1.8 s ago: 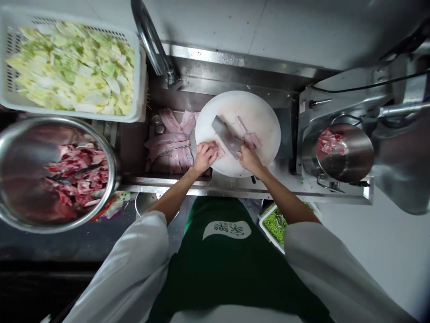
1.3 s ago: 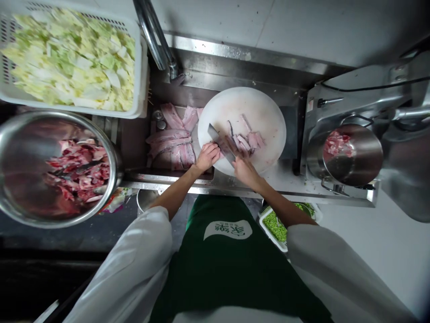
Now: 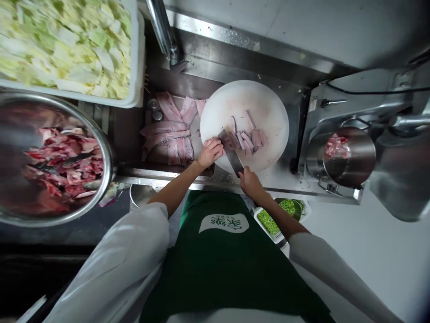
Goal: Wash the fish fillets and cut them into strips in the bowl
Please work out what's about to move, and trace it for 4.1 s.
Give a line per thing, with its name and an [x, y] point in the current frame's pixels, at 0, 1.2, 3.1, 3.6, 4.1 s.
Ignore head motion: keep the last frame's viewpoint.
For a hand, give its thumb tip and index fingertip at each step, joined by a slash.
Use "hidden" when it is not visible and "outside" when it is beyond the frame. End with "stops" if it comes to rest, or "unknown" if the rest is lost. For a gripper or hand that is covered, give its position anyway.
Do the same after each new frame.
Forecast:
steel cleaver: [231, 153] [225, 150] [255, 154] [122, 157] [295, 187]
bunch of fish strips: [246, 141] [246, 141] [254, 140] [53, 167] [67, 160]
left hand: [222, 148]/[223, 147] [219, 151]/[220, 151] [263, 145]/[262, 136] [51, 157]/[54, 150] [200, 179]/[204, 180]
right hand: [235, 164]/[235, 163] [236, 170]/[237, 167] [251, 160]/[248, 158] [144, 178]/[146, 176] [271, 204]/[279, 209]

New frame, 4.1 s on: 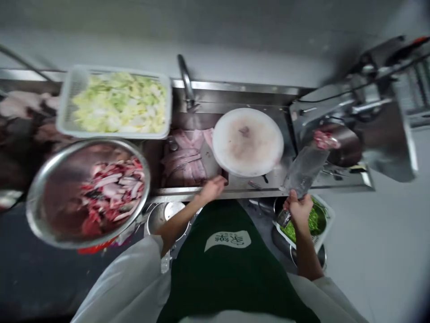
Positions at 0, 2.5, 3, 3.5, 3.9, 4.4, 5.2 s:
steel cleaver: [304, 170] [261, 154] [259, 154] [274, 146] [257, 126] [246, 126] [236, 132]
long pink fish fillet: hidden [195, 169] [193, 160] [234, 143] [242, 147] [239, 150] [242, 151]
left hand: [222, 186]/[226, 187] [205, 162]/[200, 166] [201, 155]/[199, 157] [240, 146]/[241, 145] [230, 145]/[230, 146] [232, 146]/[231, 147] [233, 146]/[233, 147]
right hand: [290, 189]/[299, 196] [265, 168]/[268, 170] [265, 168]/[265, 170] [279, 159]/[280, 162] [257, 138]/[256, 140] [251, 138]/[249, 141] [251, 135]/[252, 136]

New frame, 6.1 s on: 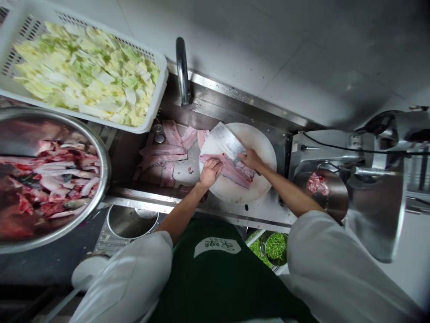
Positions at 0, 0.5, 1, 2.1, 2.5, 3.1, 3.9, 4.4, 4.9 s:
steel cleaver: [228, 144] [232, 148] [245, 145] [255, 154] [255, 158] [250, 160] [258, 152] [273, 163] [265, 163]
long pink fish fillet: [228, 168] [227, 170] [228, 168] [229, 168] [227, 167] [227, 167] [229, 168] [227, 166] [141, 163]
left hand: [222, 167]/[222, 167] [221, 167]/[222, 167] [221, 166]/[222, 167] [220, 166]/[220, 166] [242, 183]/[243, 181] [245, 183]/[245, 183] [235, 183]/[236, 180] [234, 170]/[241, 169] [156, 177]/[149, 176]
right hand: [238, 153]/[240, 156] [244, 158]/[246, 161] [251, 160]/[253, 161] [262, 166]/[264, 168] [262, 169]/[264, 171] [258, 171]/[259, 172] [262, 163]/[264, 164] [267, 180]/[269, 175] [257, 179]/[256, 182]

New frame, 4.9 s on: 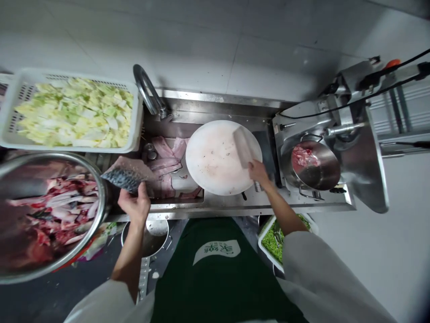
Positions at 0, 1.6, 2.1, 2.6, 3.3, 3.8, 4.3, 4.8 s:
steel cleaver: [243, 148] [219, 154] [176, 183] [239, 157] [231, 140] [223, 143] stops
long pink fish fillet: [129, 174] [126, 209] [105, 198] [97, 210] [121, 172] [123, 207] [112, 214] [124, 185]
white basket of chopped cabbage: [71, 112] [71, 112] [71, 112] [71, 112] [71, 112] [99, 119] [93, 117] [95, 119]
left hand: [145, 183]/[140, 185] [127, 215]/[118, 211] [109, 200]/[95, 197] [93, 216]/[81, 211] [116, 167]/[120, 170] [123, 212]/[132, 218] [116, 216]/[126, 217] [125, 188]/[132, 187]
right hand: [245, 166]/[245, 170] [233, 166]/[228, 169] [193, 186]/[195, 187] [230, 171]/[230, 173] [236, 159]/[236, 152] [129, 140]/[133, 137] [122, 134]/[125, 129] [126, 171]/[135, 171]

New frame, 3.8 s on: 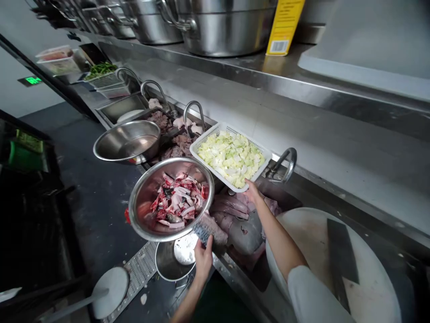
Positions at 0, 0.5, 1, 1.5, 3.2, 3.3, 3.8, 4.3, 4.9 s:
steel cleaver: [341, 253] [341, 253] [341, 253] [343, 253] [354, 319] [350, 315] [344, 313] [346, 317] outside
long pink fish fillet: [209, 231] [199, 229] [223, 215] [302, 238] [290, 276] stops
round white cutting board: [333, 274] [333, 274] [333, 274] [333, 274] [333, 274] [333, 274] [333, 274] [344, 292] [358, 317]
dark gray sharpening stone: [406, 318] [406, 318] [406, 318] [406, 318] outside [420, 322] [377, 267] [364, 240] [364, 240]
white basket of chopped cabbage: [231, 156] [223, 150] [230, 153] stops
left hand: [209, 237]/[208, 247] [204, 237]/[203, 240] [227, 222]/[225, 221] [293, 250]/[304, 243] [385, 266]/[404, 273] [385, 272]/[407, 284] [343, 235]/[361, 237] unknown
right hand: [242, 181]/[243, 179] [240, 174]/[241, 170] [232, 207]/[233, 208] [334, 295]/[339, 279] outside outside outside outside outside

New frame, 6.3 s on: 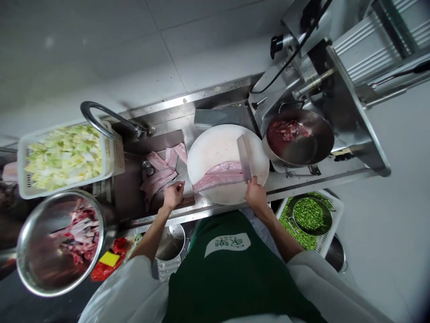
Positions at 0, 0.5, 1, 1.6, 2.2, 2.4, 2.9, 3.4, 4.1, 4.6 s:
steel cleaver: [245, 159] [260, 176] [261, 176] [261, 175] [262, 174] [262, 175] [249, 180] [256, 178] [254, 176] [231, 166]
right hand: [249, 183]/[250, 181] [262, 198]/[261, 198] [262, 198]/[261, 199] [263, 197]/[262, 198] [264, 197]/[263, 198] [264, 197]/[263, 197] [254, 197]/[252, 199] [261, 199]/[259, 201] [256, 202]/[254, 200] [236, 192]/[236, 185]

